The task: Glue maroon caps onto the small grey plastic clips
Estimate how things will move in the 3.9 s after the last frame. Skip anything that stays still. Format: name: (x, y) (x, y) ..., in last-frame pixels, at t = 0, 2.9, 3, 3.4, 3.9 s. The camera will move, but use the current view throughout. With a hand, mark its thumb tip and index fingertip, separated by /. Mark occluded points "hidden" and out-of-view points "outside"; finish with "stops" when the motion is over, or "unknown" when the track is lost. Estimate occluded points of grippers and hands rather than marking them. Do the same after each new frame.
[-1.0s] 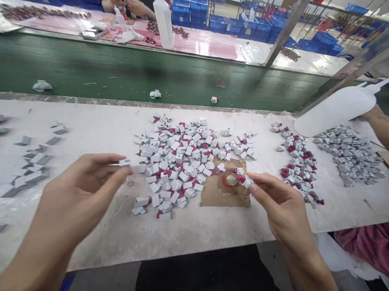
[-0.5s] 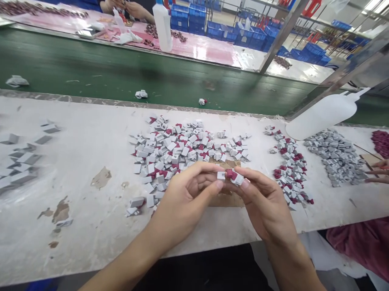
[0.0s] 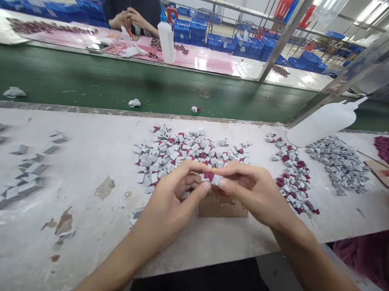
small grey plastic clip: (204, 178) (163, 112) stops
grey clip with maroon cap: (213, 179) (167, 112) stops
small grey plastic clip: hidden hidden hidden (227, 193) (227, 183)
grey clip with maroon cap: hidden (246, 189) (245, 192) (239, 194) (233, 186)
right hand: (217, 181)/(209, 171) (249, 192)/(246, 184) (249, 193)/(246, 184) (243, 196)/(238, 189) (235, 188)/(229, 181)

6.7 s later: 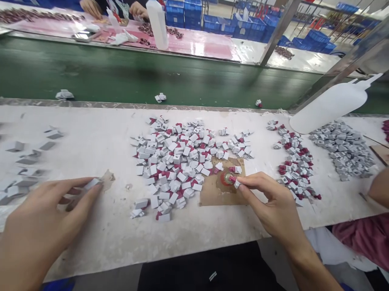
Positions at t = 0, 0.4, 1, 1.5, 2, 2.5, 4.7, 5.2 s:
small grey plastic clip: hidden (166, 181) (225, 180) (206, 130) (204, 102) (54, 93) stops
grey clip with maroon cap: (235, 182) (241, 179) (235, 183) (210, 130) (207, 101) (60, 91) stops
grey clip with maroon cap: (258, 103) (258, 103) (258, 103) (258, 103) (223, 90) hidden hidden hidden
right hand: (241, 184)/(233, 182) (244, 180)/(242, 176) (241, 186)/(237, 180) (231, 119)/(226, 112) (213, 89)/(216, 87) (217, 153)/(216, 150) (243, 184)/(235, 184) (244, 183)/(238, 183)

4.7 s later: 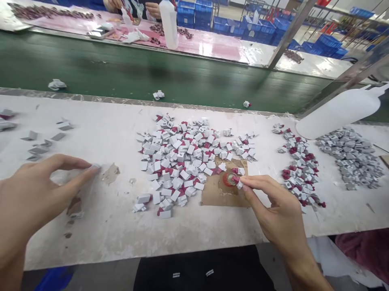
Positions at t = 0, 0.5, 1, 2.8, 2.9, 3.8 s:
small grey plastic clip: hidden (166, 176) (238, 185) (174, 97) stops
grey clip with maroon cap: (238, 182) (241, 184) (255, 191) (178, 96) stops
small grey plastic clip: hidden hidden hidden hidden (22, 153) (193, 185)
right hand: (246, 186)/(238, 185) (247, 185)/(241, 184) (251, 185)/(247, 180) unknown

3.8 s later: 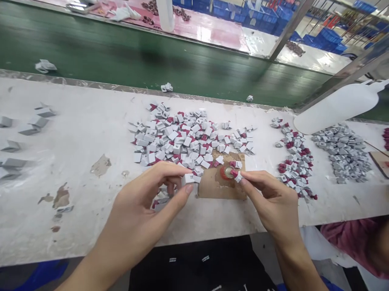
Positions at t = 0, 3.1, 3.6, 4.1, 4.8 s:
small grey plastic clip: (190, 178) (168, 77) stops
grey clip with maroon cap: (236, 175) (172, 75) stops
grey clip with maroon cap: hidden hidden (257, 180) (243, 176) (241, 175)
left hand: (188, 185)/(190, 178) (21, 133)/(11, 131) unknown

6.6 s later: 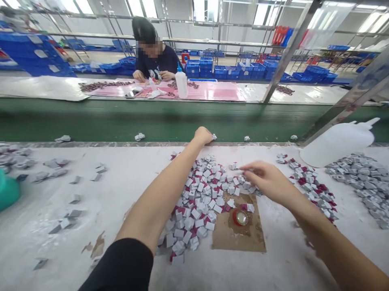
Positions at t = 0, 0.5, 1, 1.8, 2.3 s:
small grey plastic clip: (213, 137) (192, 147) stops
grey clip with maroon cap: (215, 137) (196, 145) stops
small grey plastic clip: hidden hidden (122, 179) (209, 215) (240, 216)
grey clip with maroon cap: hidden hidden (270, 232) (252, 224) (258, 225)
left hand: (221, 131)/(215, 130) (125, 176)/(125, 171) (127, 180)/(125, 175) (215, 222)/(211, 211) (248, 222)/(247, 218)

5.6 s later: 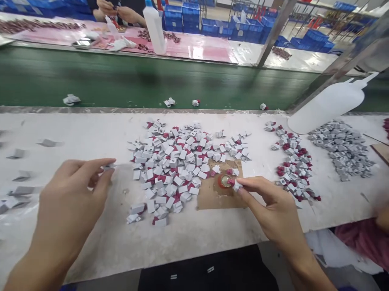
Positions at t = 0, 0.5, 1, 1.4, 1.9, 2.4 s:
small grey plastic clip: (109, 167) (140, 171) (177, 177) (212, 183) (212, 189) (201, 188)
grey clip with maroon cap: (235, 184) (232, 185) (235, 181) (227, 186) (223, 193) (209, 192)
right hand: (240, 188)/(234, 183) (238, 187)/(232, 184) (236, 185)/(235, 175) (228, 189)/(228, 180) (223, 195)/(223, 187) (210, 196)/(205, 192)

